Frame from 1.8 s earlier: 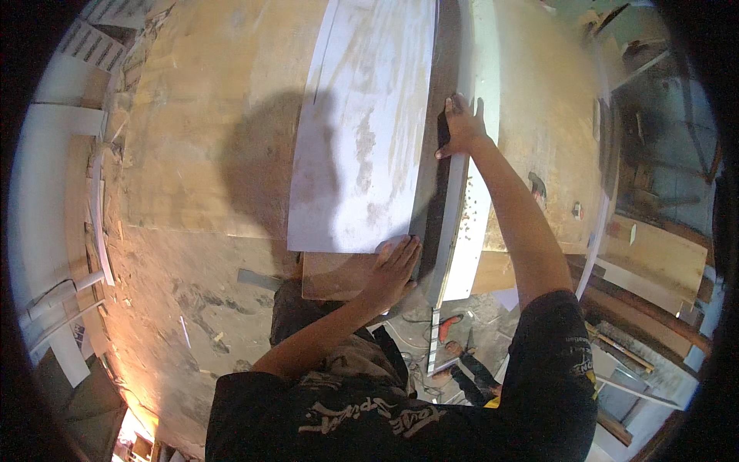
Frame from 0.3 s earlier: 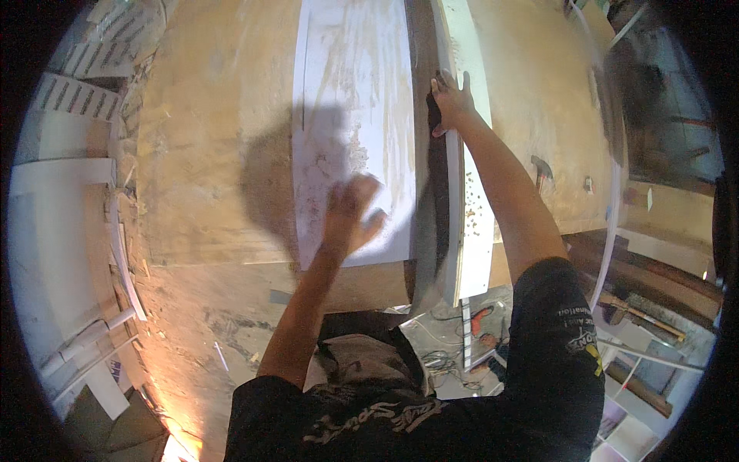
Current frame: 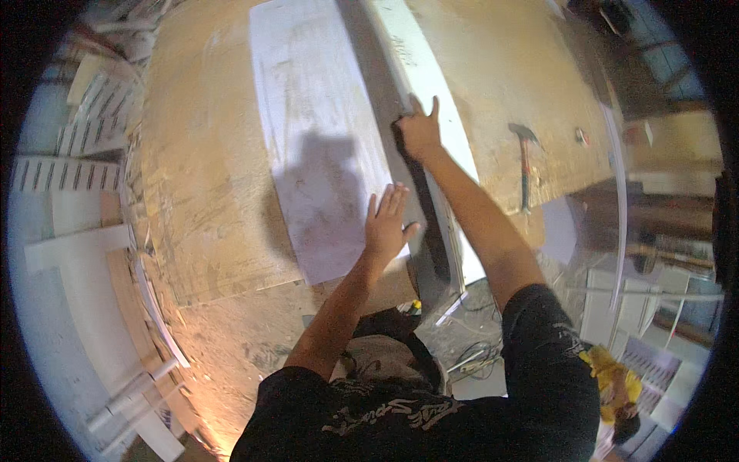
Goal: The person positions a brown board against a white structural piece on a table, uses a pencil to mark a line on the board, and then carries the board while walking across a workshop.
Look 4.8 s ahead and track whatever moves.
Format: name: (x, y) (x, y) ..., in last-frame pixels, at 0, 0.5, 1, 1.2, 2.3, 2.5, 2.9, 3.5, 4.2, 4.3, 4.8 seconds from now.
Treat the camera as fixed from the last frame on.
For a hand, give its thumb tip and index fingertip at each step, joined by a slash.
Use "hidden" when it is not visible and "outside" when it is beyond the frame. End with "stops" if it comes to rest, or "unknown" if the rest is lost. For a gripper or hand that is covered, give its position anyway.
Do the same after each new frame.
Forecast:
long dark brown laminate strip: (401, 156) (408, 207) (403, 185) (403, 177) (404, 175) (409, 174) (397, 149) (401, 145) (407, 153) stops
left hand: (416, 224)/(405, 189) (410, 218)/(398, 181) (411, 211)/(400, 174) (409, 205)/(399, 170) (406, 142)/(402, 124) (404, 144)/(401, 125) (417, 148)/(411, 134) (425, 191)/(418, 168) (442, 309)/(420, 293) (441, 306)/(418, 291) (429, 287)/(419, 286)
right hand: (405, 139)/(400, 122) (435, 309)/(447, 304) (436, 299)/(439, 312) (438, 296)/(441, 308) (437, 301)/(442, 310) (450, 298)/(462, 295) (394, 126)/(391, 99) (400, 122)/(391, 86) stops

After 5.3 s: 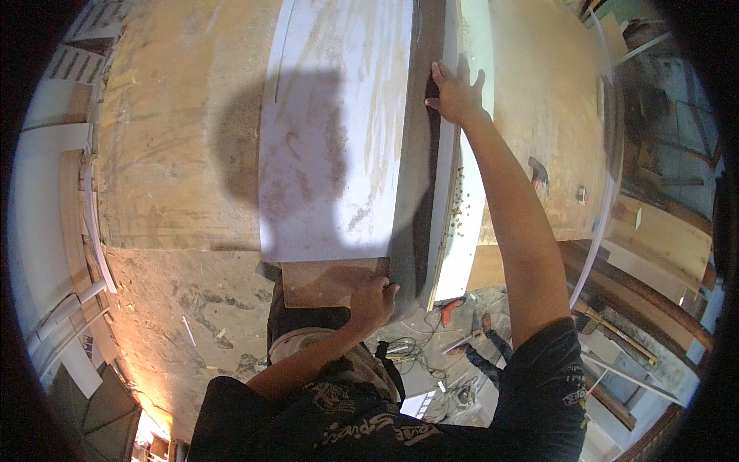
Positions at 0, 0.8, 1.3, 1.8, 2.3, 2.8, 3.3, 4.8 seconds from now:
long dark brown laminate strip: (419, 152) (420, 155) (421, 152) (419, 152) (417, 157) (417, 159) (417, 159) (427, 167)
left hand: (398, 287)/(386, 286) (398, 266)/(389, 273) (401, 281)/(390, 288) (400, 291)/(388, 300) (397, 278)/(386, 291) (400, 257)/(388, 272) (398, 289)/(388, 296) (404, 258)/(395, 265)

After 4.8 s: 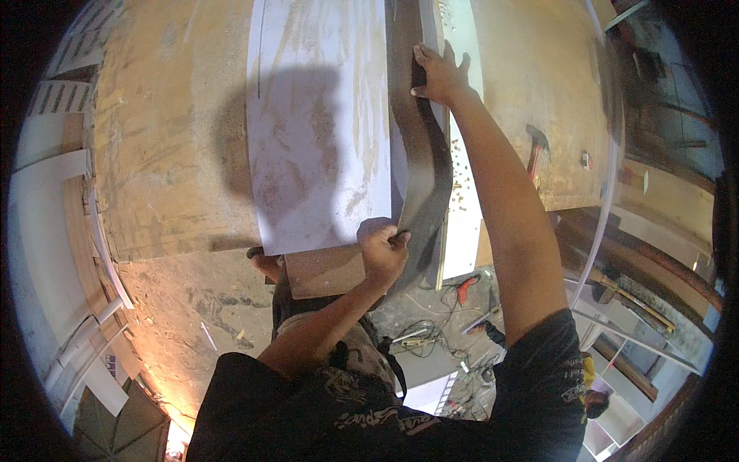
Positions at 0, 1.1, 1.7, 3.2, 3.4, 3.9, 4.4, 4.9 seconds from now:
long dark brown laminate strip: (420, 144) (411, 139) (410, 137) (410, 138) (409, 135) (408, 130) stops
left hand: (407, 238)/(399, 246) (406, 260)/(397, 269) (408, 243)/(398, 255) (408, 244)/(391, 243) (409, 235)/(390, 242) (407, 200)/(398, 214) (413, 180)/(393, 185) (403, 266)/(393, 263)

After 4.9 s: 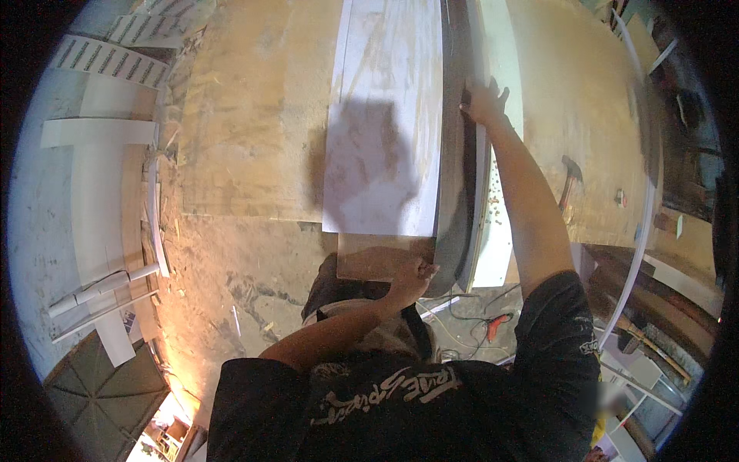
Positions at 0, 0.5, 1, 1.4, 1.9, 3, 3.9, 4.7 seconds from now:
left hand: (439, 268)/(431, 266) (444, 253)/(436, 260) (447, 229)/(436, 236) (448, 205)/(439, 211) (450, 183)/(438, 189) (449, 225)/(436, 238) (449, 244)/(438, 250) (447, 237)/(437, 247)

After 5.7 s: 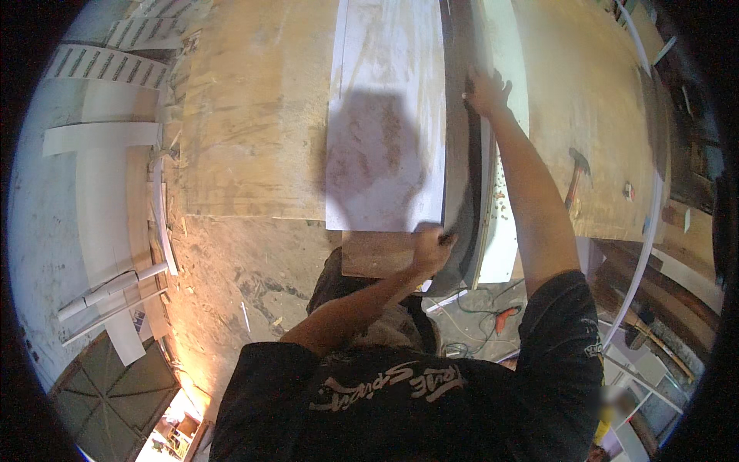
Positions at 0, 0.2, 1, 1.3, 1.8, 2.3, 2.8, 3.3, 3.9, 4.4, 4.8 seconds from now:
long dark brown laminate strip: (463, 148) (463, 140) (464, 140) (463, 138) (463, 142) (463, 137) (463, 140) (463, 128) (463, 129) (464, 118) (462, 101)
left hand: (454, 237)/(444, 245) (450, 250)/(439, 256) (457, 188)/(445, 198) (451, 248)/(441, 254) (457, 232)/(448, 238) (457, 191)/(446, 200) (451, 242)/(443, 250) (454, 186)/(446, 192) (454, 200)/(443, 209) (450, 220)/(443, 225) (454, 185)/(448, 192)

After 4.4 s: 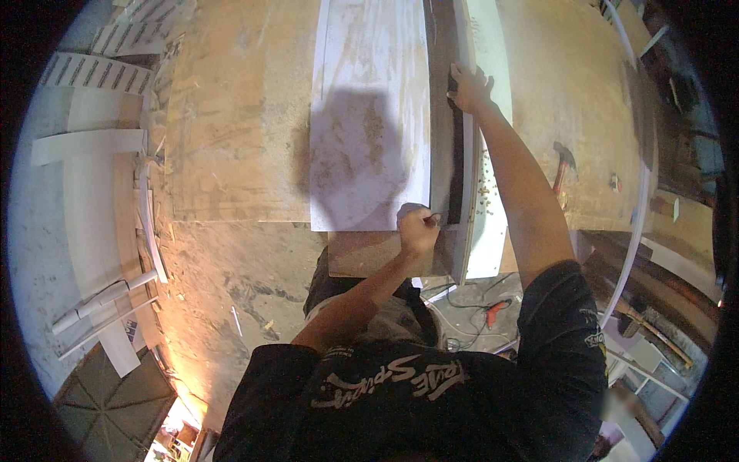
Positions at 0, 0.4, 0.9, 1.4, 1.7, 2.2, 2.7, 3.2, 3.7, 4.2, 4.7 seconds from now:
long dark brown laminate strip: (447, 115) (445, 99) (445, 89) (444, 82) (445, 81) (445, 74) (445, 72) stops
left hand: (436, 217)/(429, 222) (438, 182)/(433, 190) (433, 190)/(434, 191) (434, 163)/(438, 166) (434, 158)/(438, 159) (435, 144)/(437, 151) (432, 149)/(433, 158) (338, 142)/(316, 130) stops
right hand: (451, 95)/(454, 65) (450, 95)/(455, 65) (452, 97)/(454, 66) (450, 106)/(455, 72) (453, 132)/(456, 92) (456, 156)/(456, 108) (460, 154)/(459, 120) (462, 136)/(460, 107) (459, 133)/(462, 119) (463, 139)/(465, 120) (464, 140)/(463, 121)

